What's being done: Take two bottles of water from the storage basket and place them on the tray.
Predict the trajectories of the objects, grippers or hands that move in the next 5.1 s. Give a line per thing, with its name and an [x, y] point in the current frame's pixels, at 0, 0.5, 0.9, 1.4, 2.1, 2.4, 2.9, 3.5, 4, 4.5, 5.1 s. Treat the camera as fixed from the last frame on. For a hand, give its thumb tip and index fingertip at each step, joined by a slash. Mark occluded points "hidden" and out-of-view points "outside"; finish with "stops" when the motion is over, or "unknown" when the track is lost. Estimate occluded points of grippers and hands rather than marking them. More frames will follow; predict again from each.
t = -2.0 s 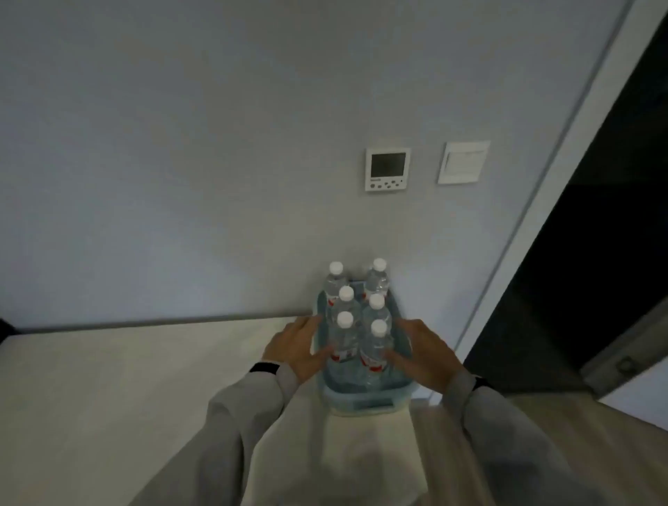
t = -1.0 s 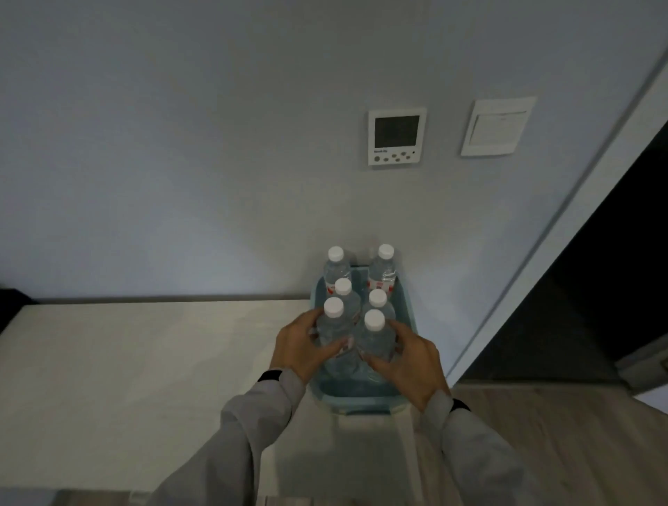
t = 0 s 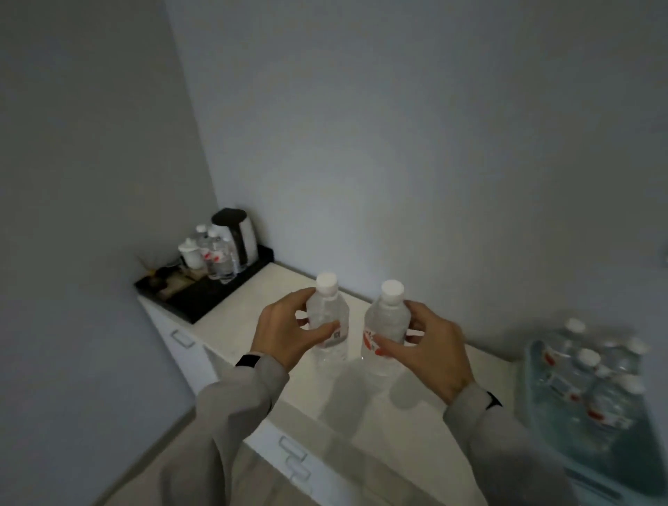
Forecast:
clear water bottle with white cap: [329, 317] [170, 297] [156, 248] [157, 230] [171, 245] [177, 248] stops
clear water bottle with white cap: [386, 327] [221, 285] [195, 238] [180, 227] [181, 245] [182, 247] [188, 251] stops
left hand: [337, 325]/[322, 290] [178, 293]/[168, 267] [161, 248]/[151, 230] [161, 233]/[160, 217] [173, 248]/[180, 236] [179, 252]/[186, 239] [182, 251]/[184, 235] [183, 250]/[185, 237] [186, 247]/[193, 240] [186, 248]/[191, 239] [187, 245]/[188, 237]
right hand: [374, 344]/[391, 306] [212, 296]/[228, 264] [188, 244]/[200, 223] [174, 229]/[193, 218] [174, 245]/[195, 240] [177, 249]/[195, 241] [182, 253]/[201, 245] [185, 255]/[203, 244] stops

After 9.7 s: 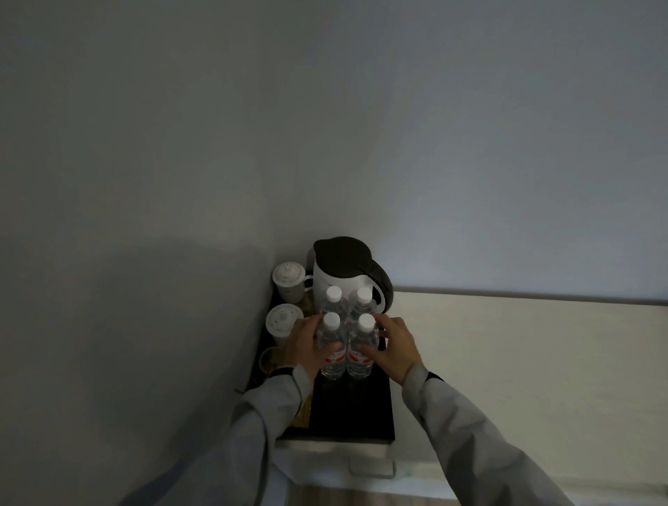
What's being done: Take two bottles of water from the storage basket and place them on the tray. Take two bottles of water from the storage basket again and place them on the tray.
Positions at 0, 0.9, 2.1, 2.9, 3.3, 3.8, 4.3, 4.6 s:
left hand: [340, 344]/[325, 319] [418, 301]/[404, 262] outside outside outside outside outside outside
right hand: [358, 347]/[366, 316] [490, 322]/[508, 283] outside outside outside outside outside outside

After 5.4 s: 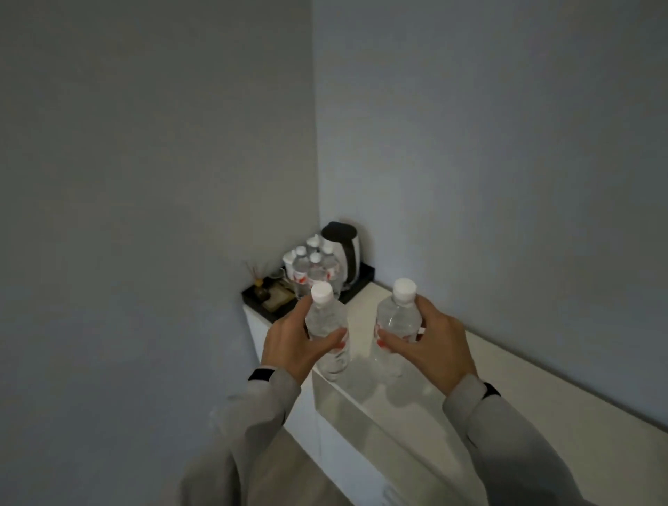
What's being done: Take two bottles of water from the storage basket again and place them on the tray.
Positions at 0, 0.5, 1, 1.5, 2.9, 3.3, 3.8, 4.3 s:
clear water bottle with white cap: [328, 330] [261, 270] [271, 264] [280, 278] [289, 286] stops
clear water bottle with white cap: [397, 329] [313, 270] [302, 277] [303, 296] stops
left hand: [345, 333]/[324, 296] [267, 260]/[258, 240] [267, 255]/[270, 237] [275, 268]/[280, 256] [283, 275]/[288, 264] stops
right hand: [378, 337]/[396, 299] [291, 262]/[313, 237] [276, 260]/[298, 246] [279, 275]/[302, 265] [287, 283]/[306, 272] [288, 285]/[306, 275] [294, 288]/[306, 273] [293, 280]/[305, 270]

